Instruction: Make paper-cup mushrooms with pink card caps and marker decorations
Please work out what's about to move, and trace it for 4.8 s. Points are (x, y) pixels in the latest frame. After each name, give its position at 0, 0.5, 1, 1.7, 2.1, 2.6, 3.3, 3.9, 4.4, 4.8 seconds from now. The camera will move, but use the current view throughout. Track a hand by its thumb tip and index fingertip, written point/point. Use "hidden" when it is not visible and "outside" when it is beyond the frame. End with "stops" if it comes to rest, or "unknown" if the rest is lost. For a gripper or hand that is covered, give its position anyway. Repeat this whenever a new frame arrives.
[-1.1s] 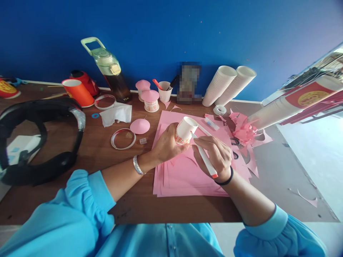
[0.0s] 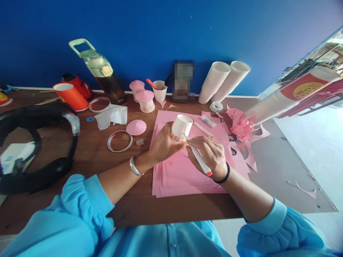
white marker with red tip: (199, 157) (203, 156) (202, 155) (207, 152) (210, 153) (210, 153) (207, 158) (199, 164) (199, 163) (202, 159)
right hand: (190, 146)/(185, 143) (193, 144)/(191, 142) (192, 143)/(189, 140) (197, 140)/(195, 136) (198, 140)/(197, 137) (198, 140)/(197, 137) (195, 144)/(193, 142) (186, 152)/(184, 148) (187, 149)/(185, 147) (192, 147)/(189, 142)

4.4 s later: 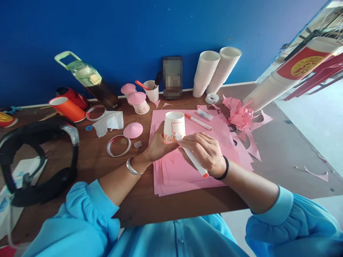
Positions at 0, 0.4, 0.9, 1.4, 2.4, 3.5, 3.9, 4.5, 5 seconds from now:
white marker with red tip: (193, 159) (196, 154) (198, 152) (201, 153) (202, 149) (198, 130) (197, 126) stops
right hand: (181, 147)/(178, 145) (186, 144)/(181, 139) (188, 141)/(182, 137) (188, 141)/(185, 140) (193, 144)/(183, 141) (178, 146)/(189, 122) (179, 143)/(189, 122) (182, 135)/(188, 122) (182, 134)/(188, 122)

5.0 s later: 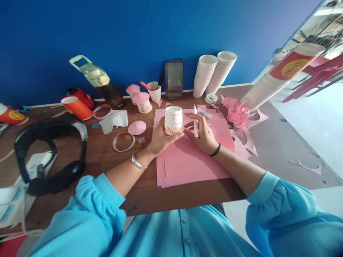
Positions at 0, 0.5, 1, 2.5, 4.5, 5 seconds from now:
white paper cup with red drawings: (173, 120) (171, 119) (172, 119) (167, 117) (176, 124) (177, 124)
white marker with red tip: (196, 122) (198, 121) (199, 124) (206, 124) (204, 139) (205, 139)
left hand: (184, 134)/(175, 119) (181, 132)/(176, 118) (181, 132)/(177, 119) (155, 118)/(177, 122) (184, 137)/(180, 124) (184, 136)/(182, 126)
right hand: (183, 130)/(188, 118) (187, 127)/(191, 117) (190, 125)/(188, 120) (197, 125)/(191, 116) (194, 132)/(191, 130) (195, 132)/(192, 130)

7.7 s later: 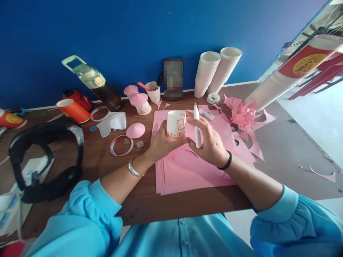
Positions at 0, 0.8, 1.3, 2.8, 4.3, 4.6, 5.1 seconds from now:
white marker with red tip: (197, 126) (199, 123) (202, 122) (202, 122) (211, 118) (206, 122) (202, 124)
left hand: (188, 140)/(177, 123) (184, 136)/(182, 123) (182, 136)/(177, 121) (185, 140)/(174, 121) (186, 140)/(175, 122) (185, 138)/(175, 121) (185, 137)/(173, 122)
right hand: (191, 137)/(186, 122) (184, 139)/(191, 120) (184, 137)/(193, 116) (189, 138)/(195, 118) (197, 130)/(203, 110) (191, 135)/(198, 115) (185, 137)/(192, 118)

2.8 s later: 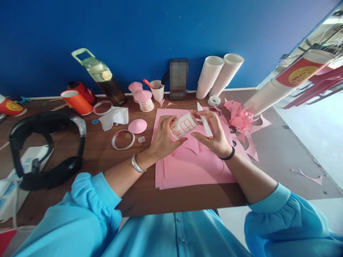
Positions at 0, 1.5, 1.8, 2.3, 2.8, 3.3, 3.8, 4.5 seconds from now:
white paper cup with red drawings: (183, 126) (184, 121) (178, 119) (177, 120) (183, 125) (185, 125) stops
white marker with red tip: (204, 121) (213, 117) (208, 120) (203, 122) (205, 121) (209, 120) (206, 120) (210, 118)
left hand: (185, 138)/(177, 118) (187, 137)/(177, 120) (187, 135)/(177, 119) (186, 135)/(175, 119) (182, 137)/(176, 121) (188, 139)/(180, 120) (189, 141)/(179, 121) (191, 142)/(183, 121)
right hand: (190, 135)/(197, 116) (199, 127)/(206, 109) (193, 132)/(201, 114) (187, 134)/(195, 116) (187, 136)/(199, 116) (194, 133)/(202, 115) (192, 134)/(201, 116) (196, 131)/(204, 113)

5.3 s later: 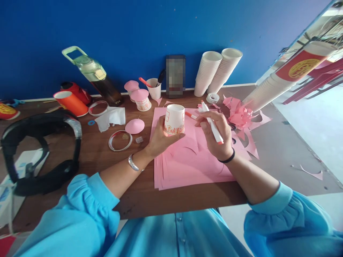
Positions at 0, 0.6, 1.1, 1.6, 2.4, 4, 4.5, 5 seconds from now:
white paper cup with red drawings: (175, 120) (176, 121) (187, 126) (185, 128) (180, 130) stops
white marker with red tip: (212, 124) (209, 122) (208, 117) (201, 120) (195, 120) (213, 122) (207, 126) (210, 125)
left hand: (184, 134)/(172, 120) (186, 137)/(170, 118) (188, 141)/(179, 116) (188, 141)/(176, 122) (165, 145)/(165, 132) unknown
right hand: (202, 124)/(199, 118) (193, 128)/(197, 120) (189, 132)/(196, 116) (184, 137)/(191, 121) (183, 138)/(185, 118) (195, 136)/(200, 121) (195, 137)/(196, 125) (196, 138)/(195, 126)

